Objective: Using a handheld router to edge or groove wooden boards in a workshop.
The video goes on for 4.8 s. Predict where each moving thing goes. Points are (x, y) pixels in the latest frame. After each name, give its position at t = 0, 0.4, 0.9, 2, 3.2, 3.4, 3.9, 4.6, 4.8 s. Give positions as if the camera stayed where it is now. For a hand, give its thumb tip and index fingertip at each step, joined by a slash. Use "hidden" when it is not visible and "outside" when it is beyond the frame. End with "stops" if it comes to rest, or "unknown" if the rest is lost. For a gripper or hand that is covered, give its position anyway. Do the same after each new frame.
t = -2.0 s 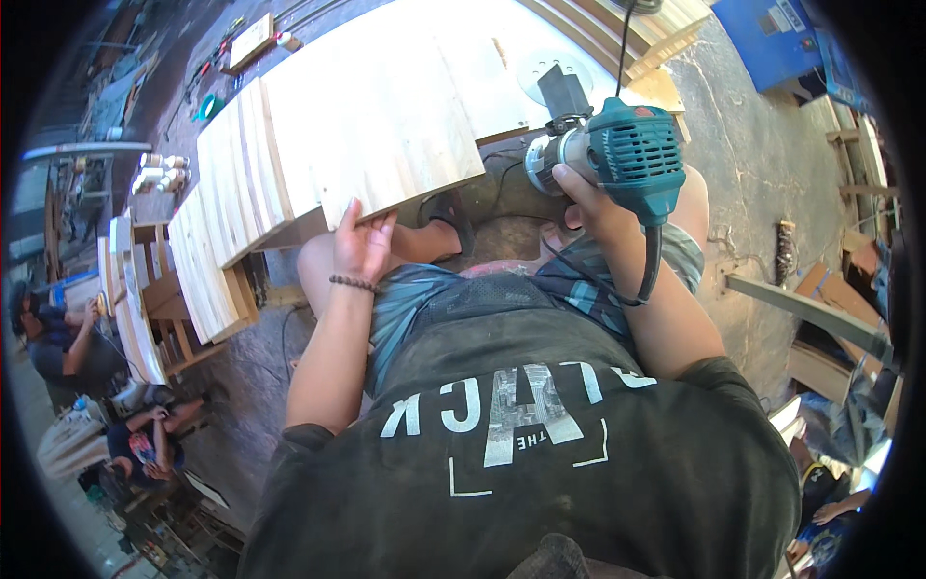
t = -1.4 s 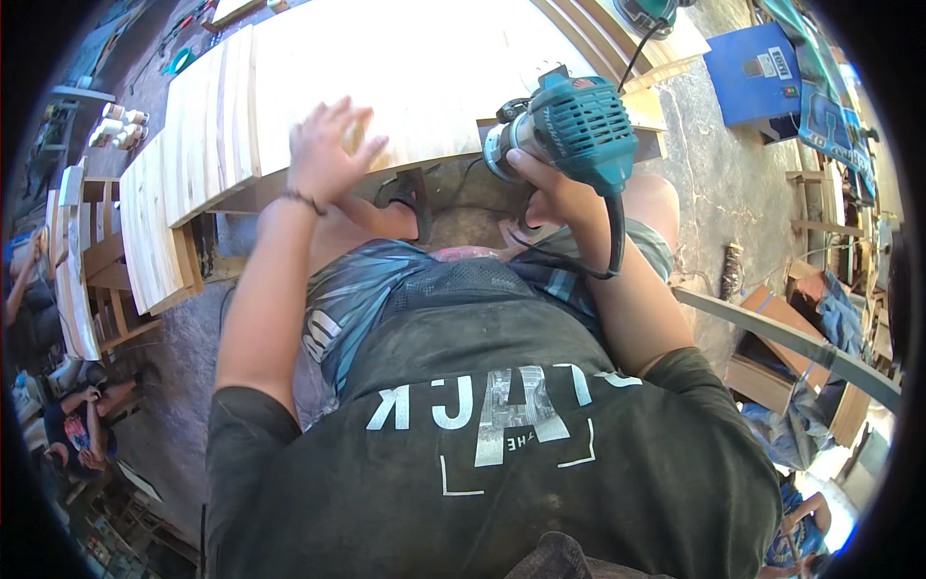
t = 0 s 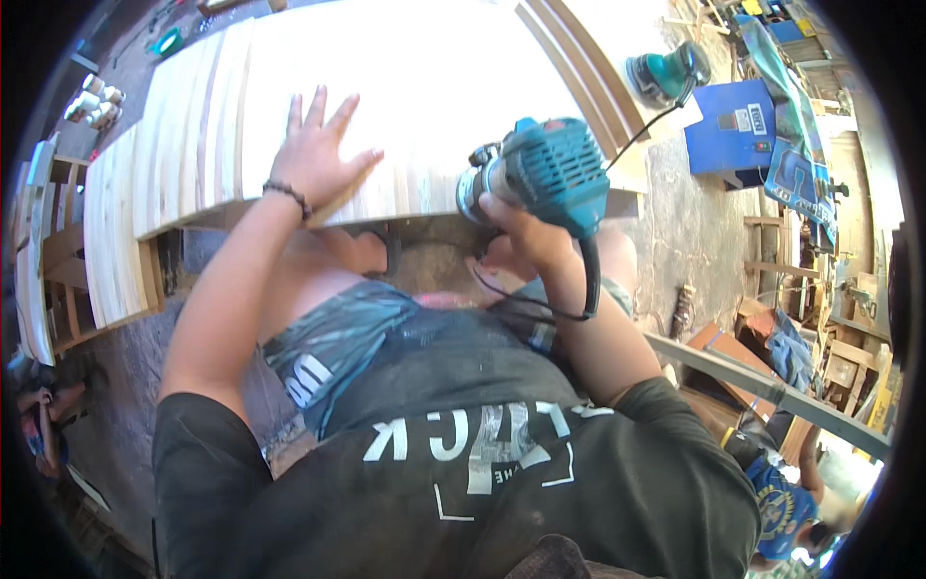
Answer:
teal handheld trim router: (538, 177) (531, 152) (529, 127) (495, 63) outside outside outside outside outside
left hand: (370, 150)/(345, 92) (364, 142)/(306, 91) (362, 126)/(305, 76) (348, 135)/(306, 73) unknown
right hand: (483, 202)/(493, 160) (478, 184)/(486, 143) (476, 163)/(480, 126) (470, 87)/(475, 76) (456, 12)/(466, 7) (453, 4)/(465, 2) outside outside outside

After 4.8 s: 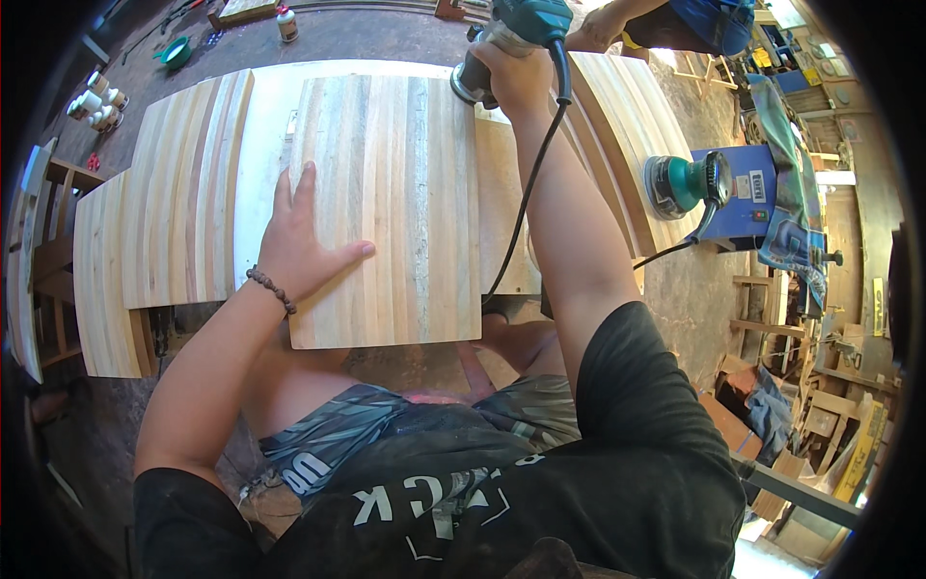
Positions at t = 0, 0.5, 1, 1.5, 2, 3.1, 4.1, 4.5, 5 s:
teal handheld trim router: (517, 32) (495, 15) (607, 196) (568, 298) (555, 297) (549, 307) (589, 390) (619, 355) (649, 371)
laminated wooden board: (388, 204) (387, 206) (387, 214) (395, 216) (387, 221) (385, 233) (388, 229) (372, 213) (468, 265)
left hand: (358, 249)/(303, 165) (359, 245)/(298, 162) (363, 232)/(302, 159) (359, 221)/(303, 158) (361, 221)/(306, 156) (361, 219)/(303, 155) (360, 216)/(304, 155) (325, 286)/(281, 243) (490, 346)/(518, 295)
right hand: (473, 48)/(481, 46) (454, 20)/(469, 18) (537, 199)/(556, 178) (502, 315)/(533, 268) (496, 315)/(524, 271) (476, 331)/(501, 291) (527, 386)/(556, 358) (574, 352)/(608, 323) (617, 354)/(651, 336)

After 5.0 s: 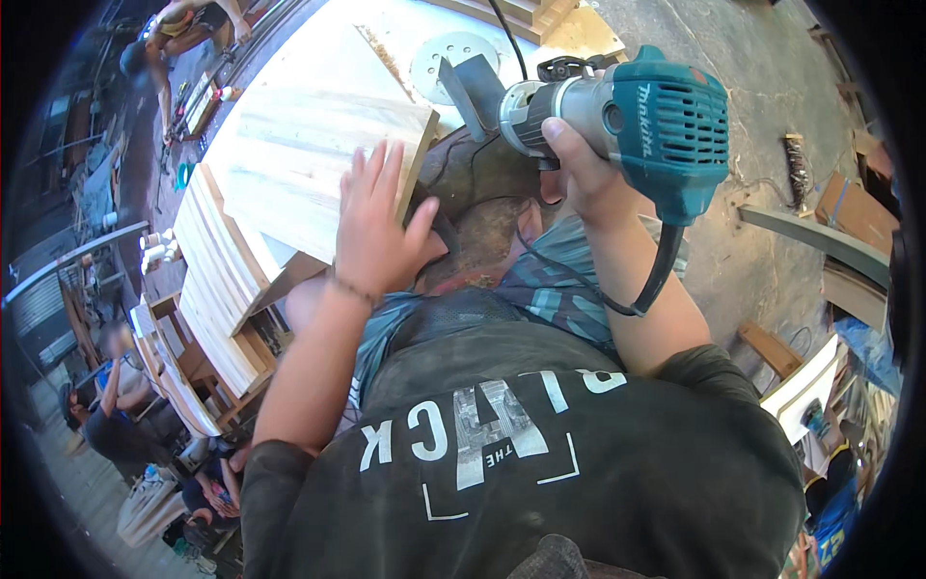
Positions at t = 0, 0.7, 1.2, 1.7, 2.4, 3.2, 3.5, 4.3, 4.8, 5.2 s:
teal handheld trim router: (629, 127) (612, 127) (581, 143) (443, 104) (403, 112) (394, 84) (430, 33) (405, 14) (332, 41) (323, 34)
laminated wooden board: (321, 166) (324, 139) (323, 158) (314, 160) (303, 168) (314, 166) (291, 169) (288, 150) (304, 163) (301, 161)
left hand: (428, 208)/(403, 148) (316, 70)/(311, 77) (254, 135)/(245, 146) (308, 216)/(268, 195) (284, 219)/(238, 224) (266, 209)/(240, 231) (263, 209)/(242, 230) (272, 211)/(256, 233) (263, 213)/(243, 234) (264, 212)/(236, 235)
right hand: (545, 131)/(587, 78) (532, 137)/(576, 79) (515, 164)/(536, 96) (413, 162)/(399, 118) (389, 175)/(376, 146) (386, 146)/(374, 109) (419, 82)/(408, 66) (407, 77)/(414, 57) (328, 91)/(320, 58) (313, 81)/(319, 59)

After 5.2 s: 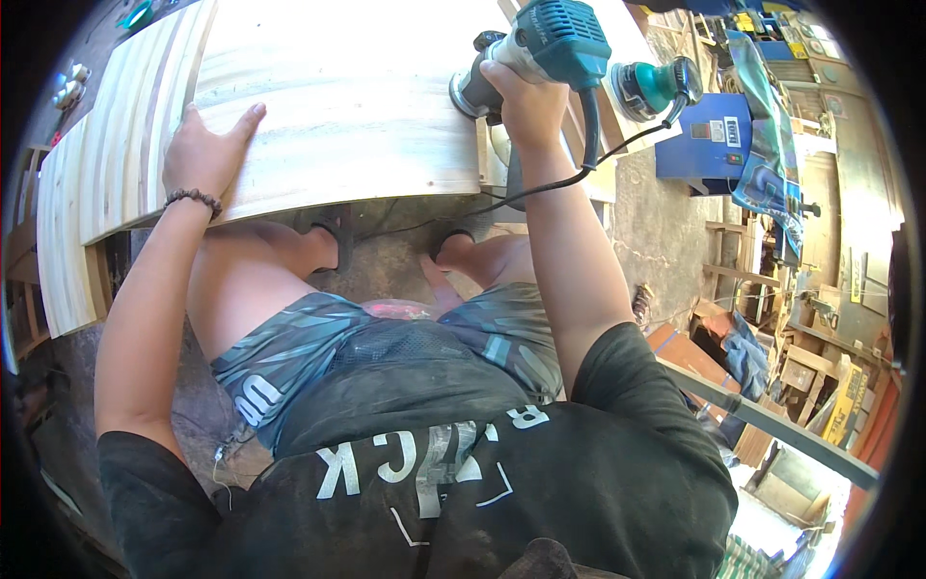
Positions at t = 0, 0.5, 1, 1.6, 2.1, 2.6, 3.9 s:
teal handheld trim router: (538, 52) (534, 35) (530, 14) outside outside (495, 3) (586, 121)
left hand: (263, 111)/(191, 109) (264, 112)/(191, 111) (263, 113)/(192, 112) (261, 113)/(193, 111) (262, 112)/(198, 113) (261, 112)/(196, 111) (285, 133)/(253, 70)
right hand: (488, 64)/(496, 51) (485, 52)/(505, 34) (482, 29)/(496, 18) (485, 3)/outside outside outside (531, 123)/(544, 109)

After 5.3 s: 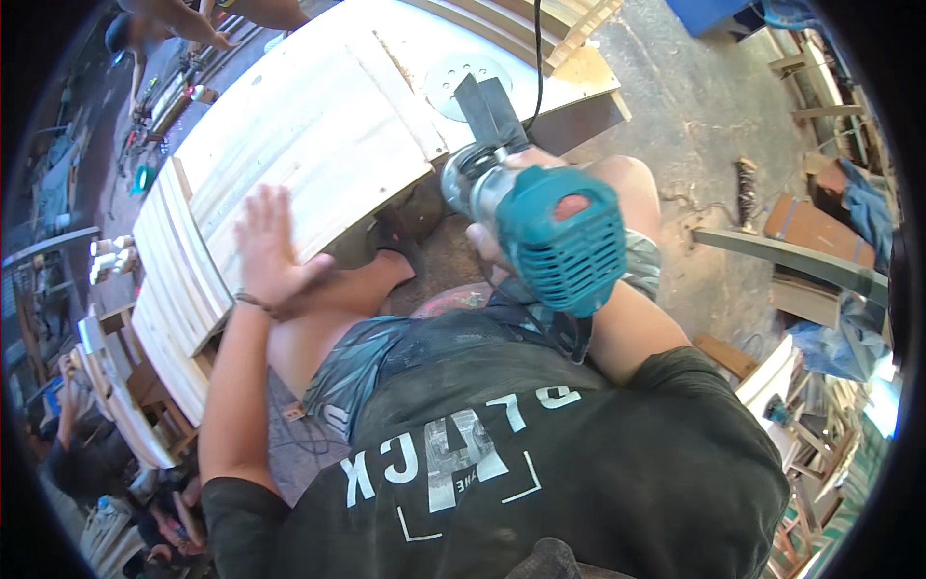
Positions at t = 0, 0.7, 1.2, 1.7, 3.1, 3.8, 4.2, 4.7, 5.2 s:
teal handheld trim router: (541, 224) (637, 166) (614, 159) (595, 166) (522, 161) (478, 174) (436, 162) (388, 125) (313, 44)
laminated wooden board: (304, 162) (317, 134) (279, 145) (266, 149) (276, 162) (304, 169) (311, 172) (306, 173) (303, 169)
left hand: (333, 257)/(282, 185) (389, 92)/(386, 82) (292, 50)/(280, 30) (227, 155)/(199, 155) (261, 149)/(216, 157) (293, 178)/(244, 159) (279, 212)/(245, 187) (291, 215)/(232, 192) (294, 222)/(234, 193)
right hand: (478, 231)/(502, 165) (561, 175)/(604, 109) (537, 177)/(573, 102) (522, 185)/(541, 132) (459, 206)/(471, 154) (434, 225)/(427, 184) (403, 238)/(395, 193) (366, 177)/(360, 157) (303, 70)/(304, 67)

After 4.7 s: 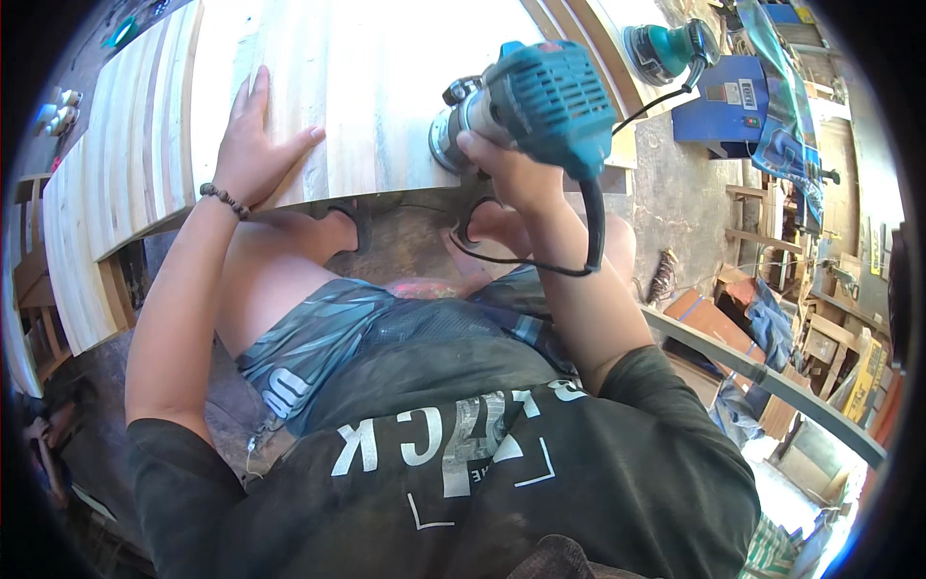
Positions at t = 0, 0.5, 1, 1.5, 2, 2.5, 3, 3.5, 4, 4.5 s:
teal handheld trim router: (528, 110) outside outside outside (634, 113) (552, 130) (637, 211) (656, 236) (648, 227) (629, 224)
laminated wooden board: (354, 94) (356, 88) (356, 70) (349, 72) (346, 71) (366, 84) (390, 99) (398, 107) (341, 64) (334, 74)
left hand: (312, 130)/(258, 68) (312, 138)/(261, 71) (308, 149)/(258, 74) (300, 146)/(252, 78) (302, 124)/(252, 72) unknown
right hand: (469, 138)/(477, 117) (461, 2)/(467, 1) outside outside (573, 113)/(586, 75) (498, 167)/(496, 152) (581, 218)/(605, 182) (606, 221)/(655, 189) (600, 221)/(641, 181) (575, 223)/(605, 182)

